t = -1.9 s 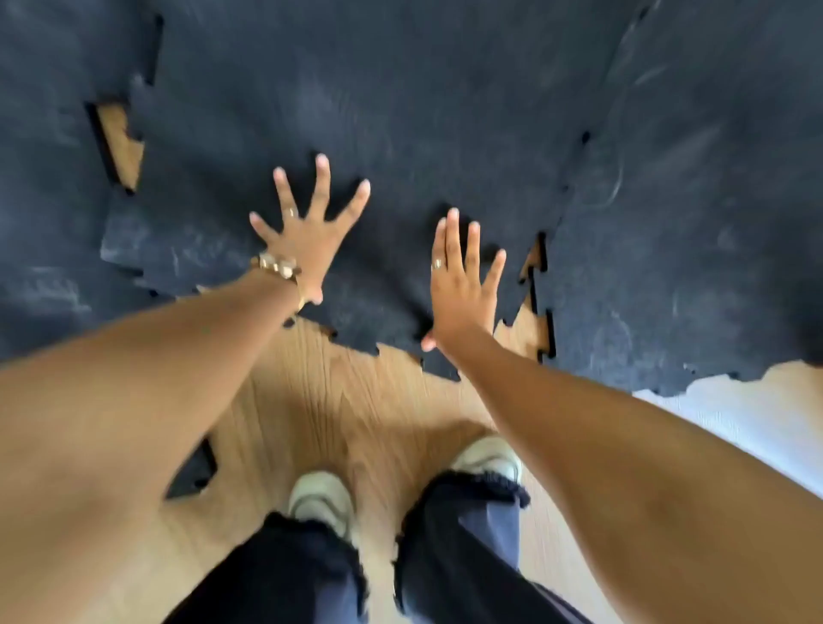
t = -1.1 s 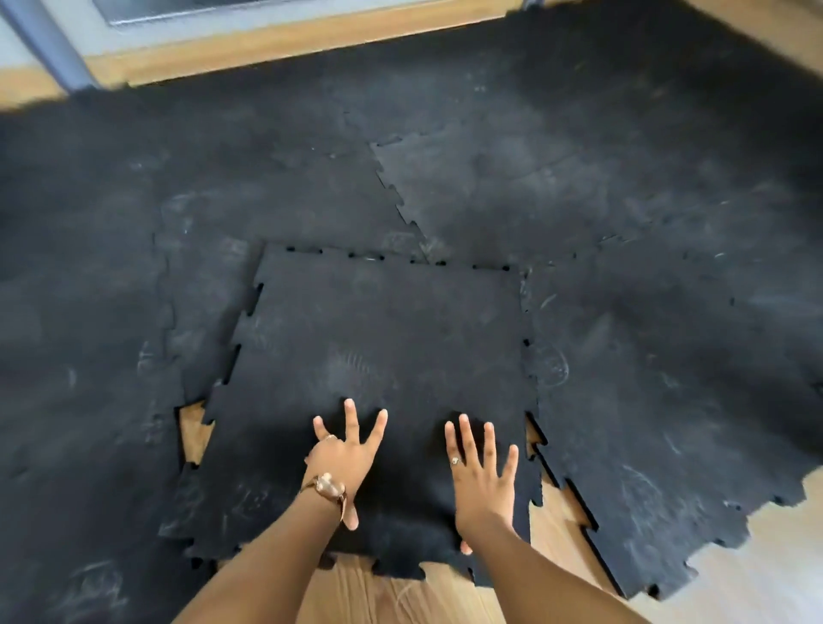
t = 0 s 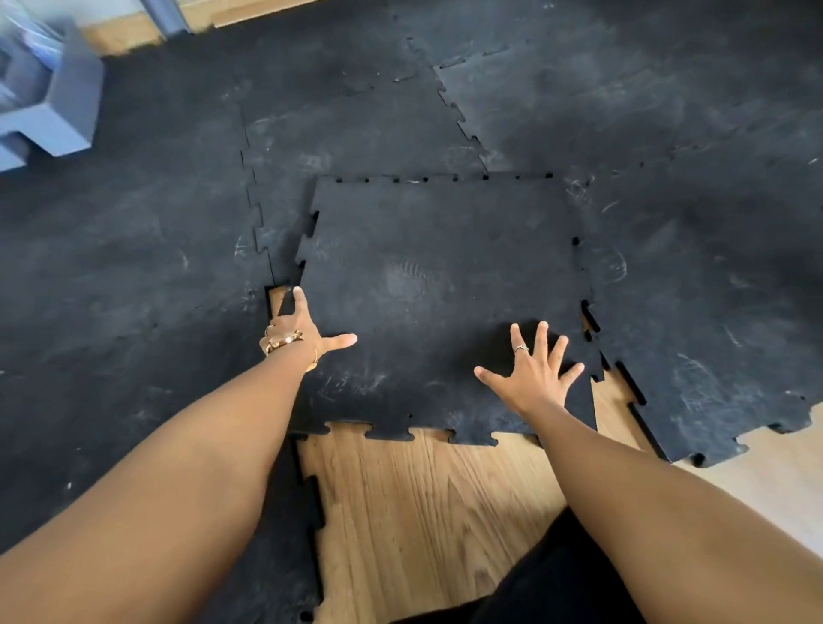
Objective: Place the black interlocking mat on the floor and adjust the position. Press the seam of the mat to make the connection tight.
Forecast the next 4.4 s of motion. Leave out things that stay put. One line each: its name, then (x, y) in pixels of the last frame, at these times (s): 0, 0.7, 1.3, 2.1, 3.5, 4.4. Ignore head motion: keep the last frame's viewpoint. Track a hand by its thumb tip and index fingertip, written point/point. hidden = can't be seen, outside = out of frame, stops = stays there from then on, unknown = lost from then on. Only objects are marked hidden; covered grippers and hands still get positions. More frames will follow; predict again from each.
black interlocking mat tile: (437, 291) (421, 320) (431, 342) (436, 368) (426, 392) (426, 374)
left hand: (359, 339)/(295, 287) (344, 396)/(283, 346) (365, 430)/(292, 384) (379, 466)/(300, 419) (487, 370)/(502, 283) (538, 336)/(524, 282)
right hand: (476, 367)/(519, 324) (519, 354)/(617, 359) (558, 368)/(652, 369) (582, 388)/(670, 389) (534, 402)/(641, 372) (617, 312)/(686, 325)

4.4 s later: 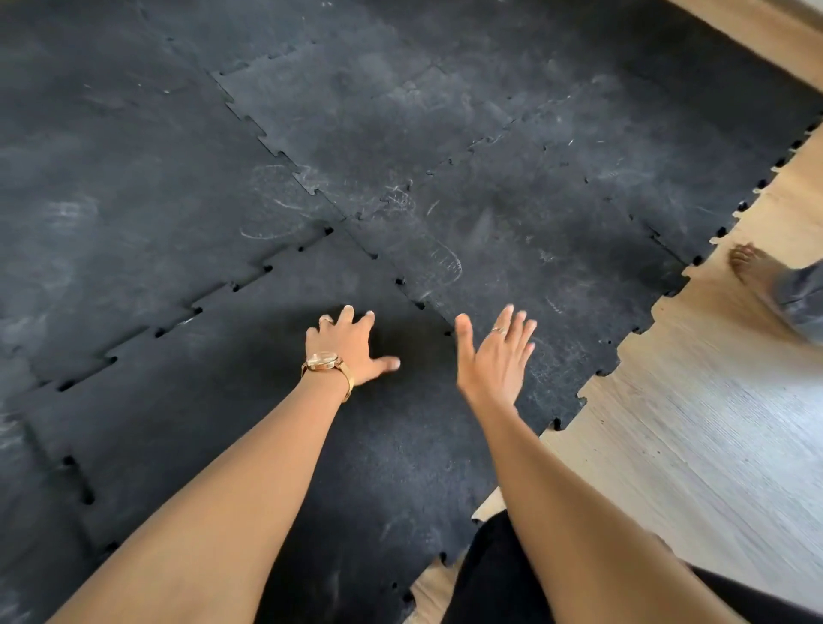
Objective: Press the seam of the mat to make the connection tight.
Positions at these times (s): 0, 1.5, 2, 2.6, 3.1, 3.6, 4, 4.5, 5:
black interlocking mat tile: (289, 444) (306, 433) (305, 422) (326, 415) (306, 423) (291, 421) (270, 403) (294, 417) (289, 413)
left hand: (397, 361)/(371, 306) (357, 319)/(328, 288) (358, 319)/(328, 287) (293, 292)/(247, 278) (295, 294)/(251, 276) (222, 299)/(167, 288) (226, 305)/(175, 296) (225, 306)/(171, 299) (164, 350)/(107, 342)
right hand: (459, 320)/(517, 313) (403, 265)/(432, 238) (379, 188)/(425, 164) (352, 225)/(379, 197) (272, 200)/(289, 167) (276, 205)/(288, 175) (226, 152)/(260, 118) (222, 232)/(246, 195) (227, 229)/(247, 197)

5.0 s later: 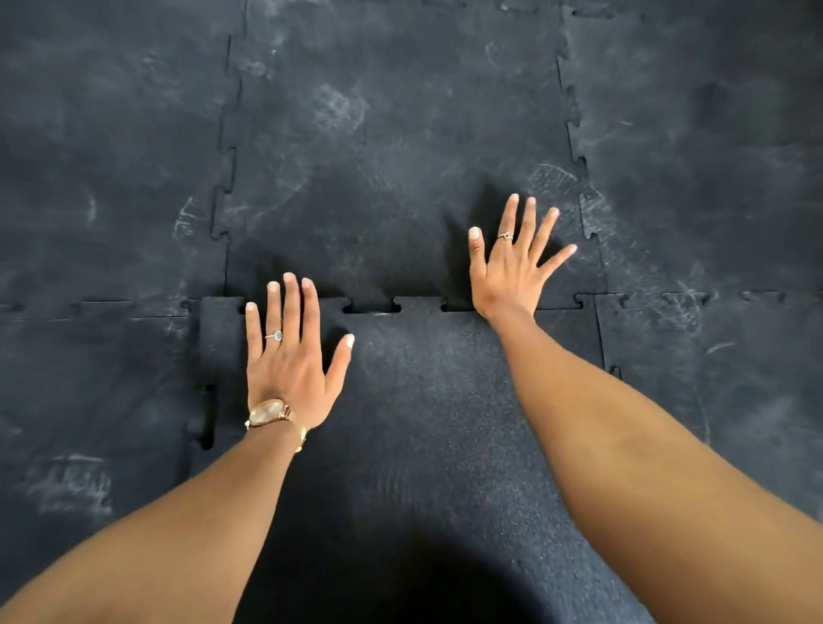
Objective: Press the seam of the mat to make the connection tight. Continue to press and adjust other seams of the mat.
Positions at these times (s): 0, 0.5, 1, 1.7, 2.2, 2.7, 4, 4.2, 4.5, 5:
black interlocking mat tile: (418, 495) (425, 481) (422, 489) (424, 484) (427, 483) (443, 471) (437, 482) (439, 487) stops
left hand: (344, 335)/(300, 286) (345, 334)/(301, 284) (342, 333)/(299, 284) (335, 351)/(324, 313) (313, 386)/(324, 330) (233, 365)/(207, 320) (212, 374)/(225, 294) (211, 376)/(226, 294) (205, 378)/(226, 292) (198, 360)/(226, 324)
right hand: (478, 229)/(520, 200) (367, 246)/(405, 205) (380, 291)/(426, 256) (382, 360)/(448, 311) (381, 363)/(447, 311) (386, 361)/(445, 328) (163, 481)/(335, 375) (160, 484)/(332, 374) (161, 480)/(333, 371) (177, 473)/(338, 365)

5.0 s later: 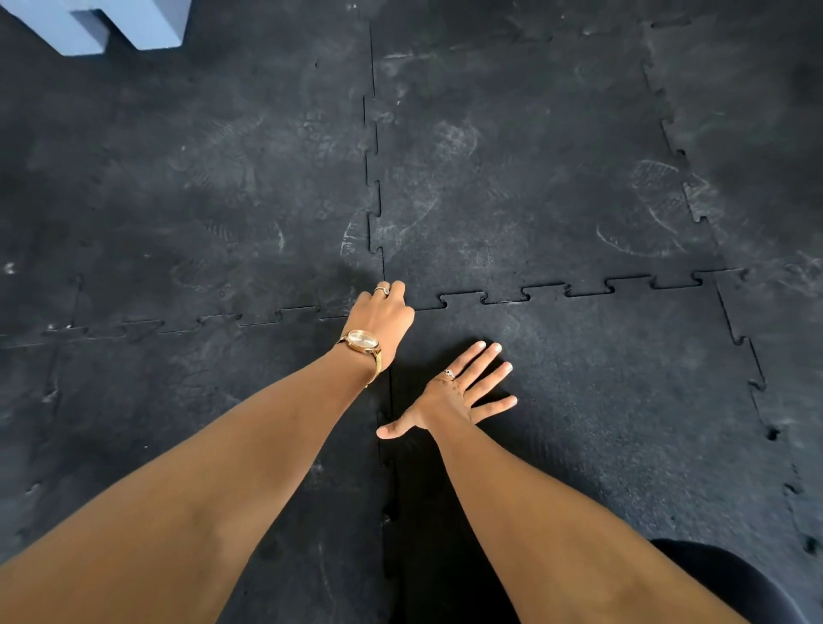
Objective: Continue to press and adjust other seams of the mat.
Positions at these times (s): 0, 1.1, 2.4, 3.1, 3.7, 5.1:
black interlocking mat tile: (585, 453) (582, 481) stops
left hand: (375, 347)/(391, 318) (362, 362)/(379, 328) (369, 444)/(376, 430) (364, 450)/(376, 433) (379, 557)/(385, 531) (385, 591)/(401, 540)
right hand: (374, 435)/(488, 346) (378, 442)/(477, 361) (368, 550)/(481, 434) (376, 581)/(475, 439) outside/(458, 551) outside/(449, 554)

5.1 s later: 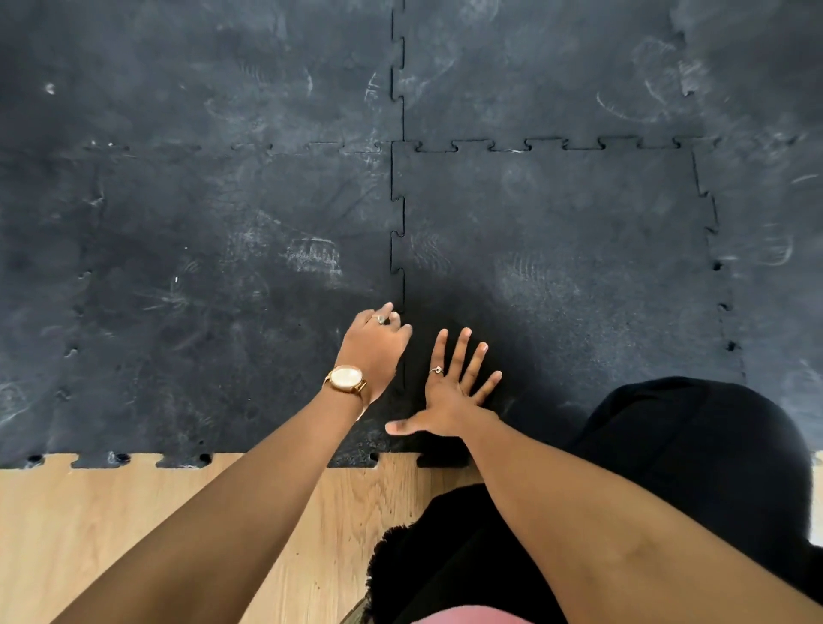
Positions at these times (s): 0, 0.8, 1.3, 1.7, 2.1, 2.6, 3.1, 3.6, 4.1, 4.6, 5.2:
left hand: (392, 357)/(407, 322) (413, 336)/(400, 277) (410, 335)/(407, 260) (460, 194)/(417, 157) (486, 237)/(436, 162) (520, 233)/(495, 137) (565, 237)/(580, 131) (582, 242)/(598, 137) (632, 265)/(694, 169) (648, 259)/(694, 162) (637, 257)/(741, 195)
right hand: (386, 432)/(446, 335) (408, 401)/(451, 292) (446, 402)/(487, 285) (451, 400)/(491, 282) (464, 389)/(487, 280) (461, 389)/(490, 279) (583, 340)/(707, 296) (590, 340)/(715, 293) (602, 348)/(725, 325) (615, 334)/(730, 300) (666, 328)/(725, 287)

